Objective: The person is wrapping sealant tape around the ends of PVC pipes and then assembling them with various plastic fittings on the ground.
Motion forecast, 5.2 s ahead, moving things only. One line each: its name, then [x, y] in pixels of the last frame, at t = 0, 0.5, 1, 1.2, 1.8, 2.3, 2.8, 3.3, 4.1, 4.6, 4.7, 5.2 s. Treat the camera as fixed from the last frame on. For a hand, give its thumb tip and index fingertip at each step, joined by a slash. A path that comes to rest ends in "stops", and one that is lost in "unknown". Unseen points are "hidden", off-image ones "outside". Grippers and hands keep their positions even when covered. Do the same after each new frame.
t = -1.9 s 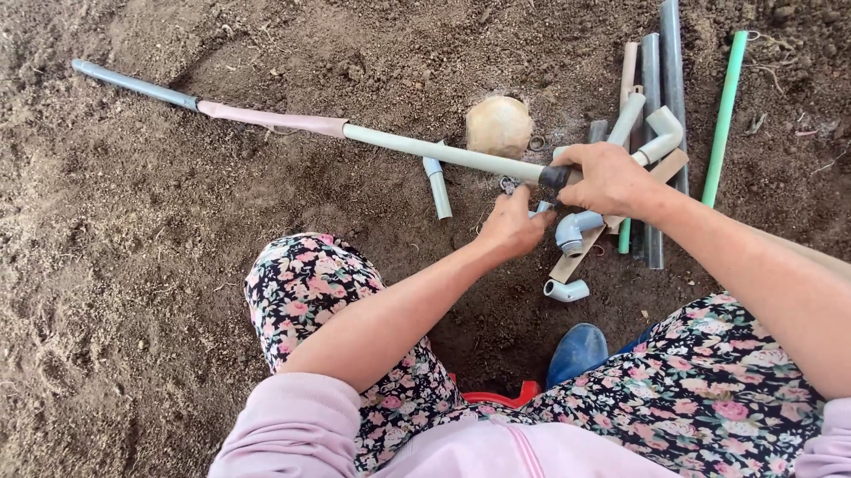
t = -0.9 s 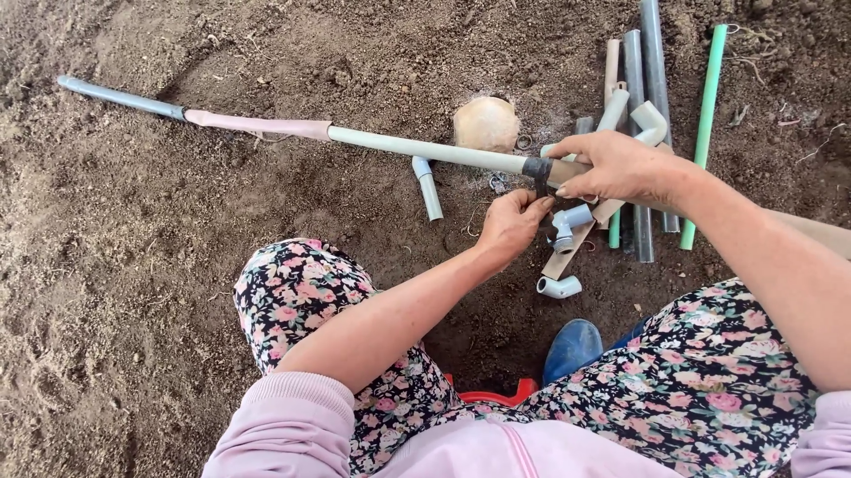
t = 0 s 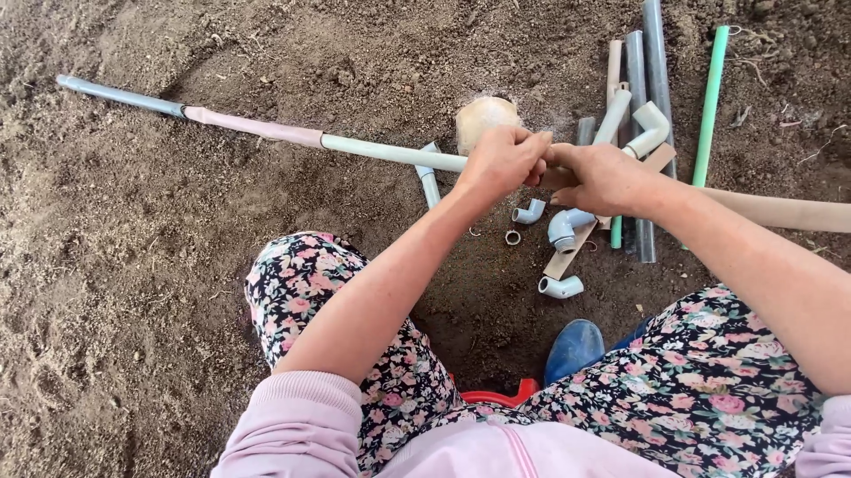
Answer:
left hand: [550, 140]/[550, 163] [537, 133]/[536, 146] [551, 105]/[539, 138] [566, 158]/[550, 192] [547, 189]/[532, 174] [542, 201]/[537, 195] [540, 202]/[538, 195] [544, 198]/[538, 193] [545, 162]/[546, 161] [547, 183]/[554, 146] [543, 179]/[551, 144] [546, 172]/[547, 162]
right hand: [557, 205]/[547, 172] [562, 203]/[553, 154] [561, 199]/[548, 167] [557, 195]/[548, 161] [564, 189]/[549, 167] [569, 188]/[552, 165] [570, 186]/[557, 161] [567, 180]/[553, 154] [567, 184]/[541, 156] [556, 201]/[552, 176] [556, 201]/[552, 174] [561, 201]/[553, 168]

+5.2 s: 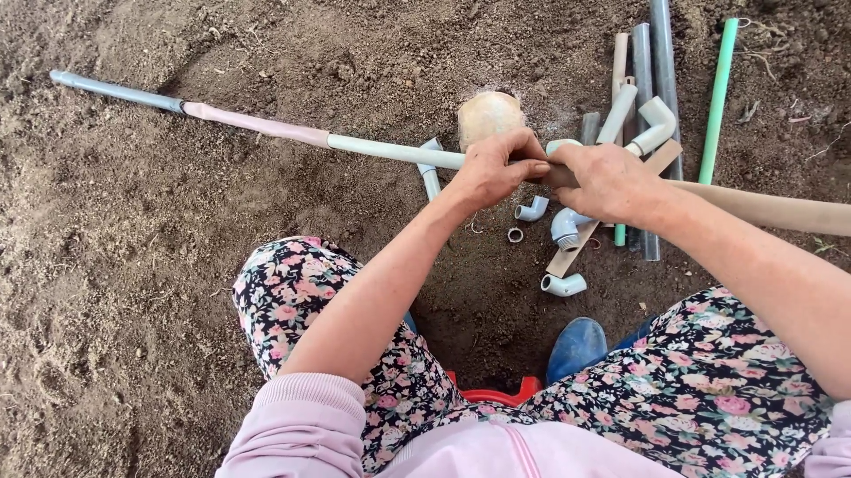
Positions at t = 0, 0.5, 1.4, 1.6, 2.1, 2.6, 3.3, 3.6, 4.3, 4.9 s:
long multicoloured joined pipe: [431, 157] [433, 160] [429, 150] [428, 147] [425, 145] [425, 141] [424, 144] [425, 139] [425, 127] [429, 129]
black sealing tape strip: [538, 169] [537, 175] [541, 171] [541, 166] [539, 162] [535, 158] [538, 156] [542, 151] [537, 139] [540, 147]
left hand: [547, 169]/[548, 159] [545, 166]/[545, 161] [525, 178]/[547, 138] [531, 183]/[550, 136] [543, 176]/[541, 156] [545, 161]/[528, 160] [545, 172]/[544, 187] [545, 169]/[541, 183] [530, 126]/[526, 159] [537, 139]/[532, 166]
right hand: [562, 198]/[555, 165] [565, 190]/[561, 159] [559, 189]/[559, 152] [559, 186]/[556, 150] [559, 188]/[546, 148] [561, 188]/[549, 150] [567, 181]/[558, 143] [573, 176]/[566, 138] [558, 152]/[555, 125] [539, 161]/[553, 144]

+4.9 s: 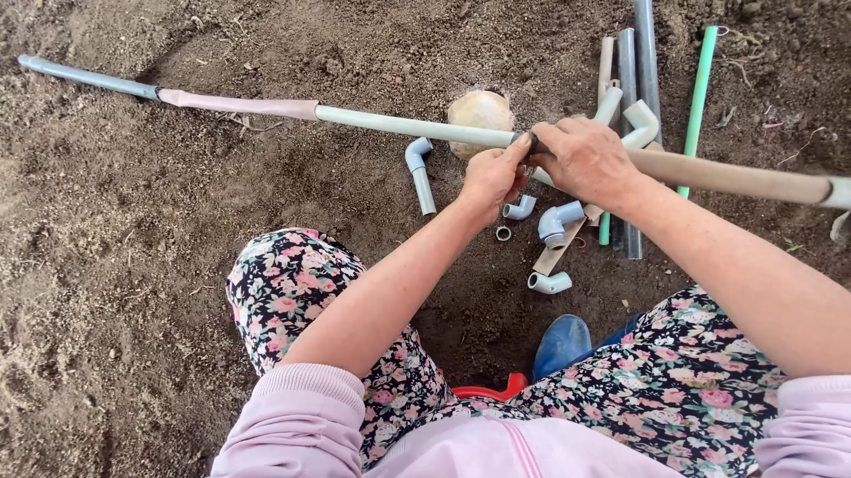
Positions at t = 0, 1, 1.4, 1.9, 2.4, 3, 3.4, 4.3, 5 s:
long multicoloured joined pipe: [423, 129] [462, 145] [487, 143] [411, 139] stops
blue-grey elbow fitting: [415, 150] hidden hidden [346, 186] [371, 176] [497, 117] [512, 115] [511, 125] [494, 108]
short grey pipe: [423, 190] [423, 190] [438, 181] [460, 167] [487, 150] [552, 130] [568, 136] [570, 137] [590, 112]
left hand: [528, 135]/[524, 162] [436, 62]/[428, 71] [458, 61]/[452, 61] [462, 71]/[448, 54] [458, 101]/[441, 56] [493, 136]/[502, 106] [510, 143]/[521, 115] [512, 150]/[520, 121] [525, 155]/[536, 121]
right hand: [531, 157]/[544, 140] [542, 159]/[548, 149] [551, 159]/[547, 131] [449, 191]/[433, 167] [489, 163]/[480, 142] [562, 147]/[576, 126] [568, 155]/[588, 136] [574, 151]/[579, 125] [562, 152]/[587, 110]

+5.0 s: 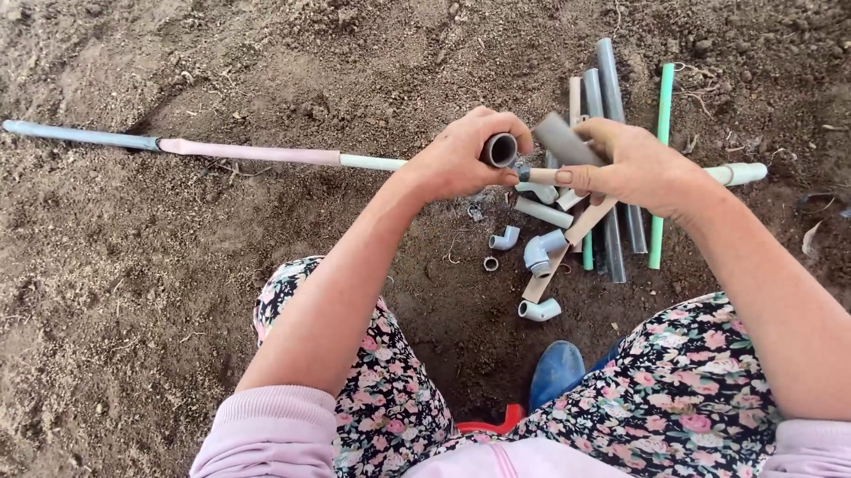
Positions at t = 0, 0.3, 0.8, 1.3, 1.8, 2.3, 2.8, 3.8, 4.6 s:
blue-grey elbow fitting: [499, 150] [497, 147] [498, 150] [498, 158] [505, 167] [494, 153] [480, 141] [470, 140] [479, 151]
short grey pipe: [566, 143] [552, 144] [543, 148] [538, 161] [553, 168] [547, 152] [534, 137] [393, 147] [476, 164]
long dark grey pipe: [596, 112] [596, 112] [596, 112] [596, 112] [596, 112] [596, 112] [596, 112] [618, 238] [720, 253]
short beige pipe: [590, 218] [590, 218] [590, 218] [590, 218] [590, 218] [590, 218] [590, 218] [618, 243] [665, 223]
left hand: [513, 184]/[523, 154] [507, 175]/[515, 144] [509, 176]/[511, 138] [497, 176]/[512, 144] [493, 179]/[510, 157] [497, 175]/[506, 154] [512, 179]/[493, 134] [496, 175]/[470, 140] [499, 186]/[483, 143]
right hand: [549, 182]/[565, 143] [559, 184]/[555, 131] [548, 184]/[551, 134] [547, 177]/[539, 141] [545, 192]/[541, 152] [572, 145]/[563, 111] [607, 236]/[623, 234] [639, 324]/[646, 317] outside/[835, 271]

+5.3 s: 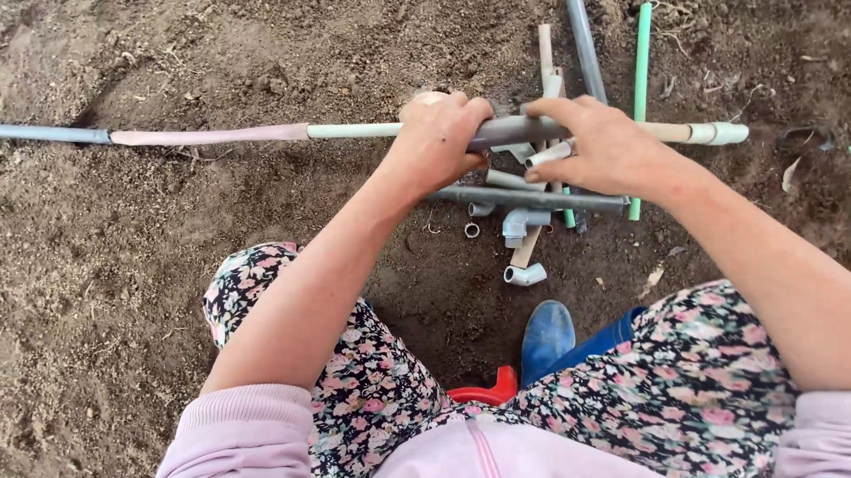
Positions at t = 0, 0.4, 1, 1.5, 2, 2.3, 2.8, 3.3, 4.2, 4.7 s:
blue-grey elbow fitting: [479, 134] [490, 139] [372, 70] [415, 102] [417, 98] [415, 95] [428, 93] [473, 110] [478, 122] [473, 149]
short grey pipe: [527, 129] [504, 134] [546, 154] [513, 178] [521, 223] stops
long dark grey pipe: [525, 199] [525, 199] [525, 199] [525, 199] [479, 199] [490, 210] hidden hidden hidden hidden
left hand: [481, 159]/[481, 120] [476, 163]/[485, 128] [385, 91]/[359, 41] [425, 129]/[436, 82] [422, 128]/[426, 81] [423, 127]/[421, 79] [451, 117]/[443, 69] [494, 140]/[491, 96] [499, 146]/[493, 99] [497, 165]/[481, 157]
right hand: [532, 180]/[533, 108] [530, 131]/[525, 109] [579, 178]/[585, 163] [560, 196]/[559, 173] [578, 223]/[587, 190] [568, 240]/[577, 226] [607, 95]/[621, 80] [618, 73]/[628, 41] [558, 107]/[558, 76] [515, 133]/[515, 112]

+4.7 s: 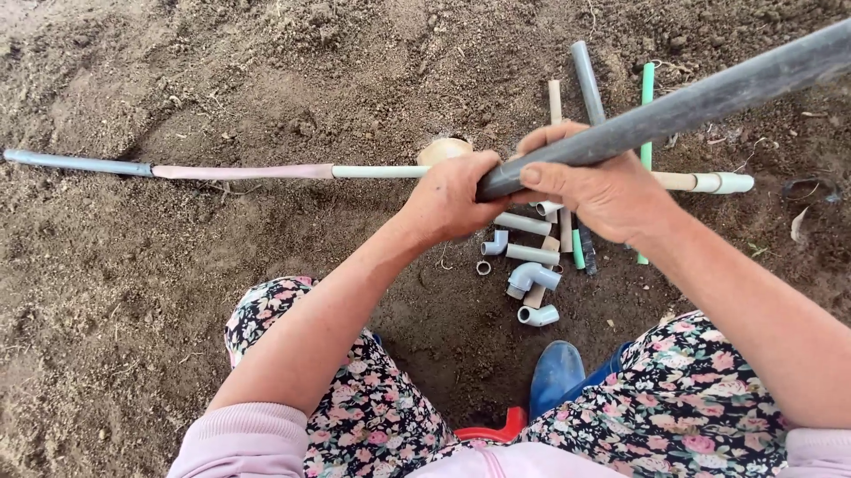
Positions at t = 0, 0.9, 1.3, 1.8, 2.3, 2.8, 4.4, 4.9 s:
blue-grey elbow fitting: [484, 186] [502, 194] [467, 158] [467, 193] [468, 190] [403, 99] [237, 69] hidden
long dark grey pipe: [685, 109] [671, 120] [700, 107] [666, 118] [664, 122] [620, 85] [447, 131] [330, 169]
left hand: [506, 200]/[491, 193] [504, 204]/[509, 168] [486, 194]/[477, 138] [491, 150]/[487, 170] [489, 146]/[477, 170] [399, 67]/[400, 78] [472, 135]/[471, 59] [459, 177]/[448, 176]
right hand: [523, 173]/[522, 154] outside/[806, 26] outside/[816, 49] [823, 15]/[807, 34] [814, 45]/[809, 57] outside/[835, 52] [554, 189]/[560, 173] [561, 190]/[561, 136]

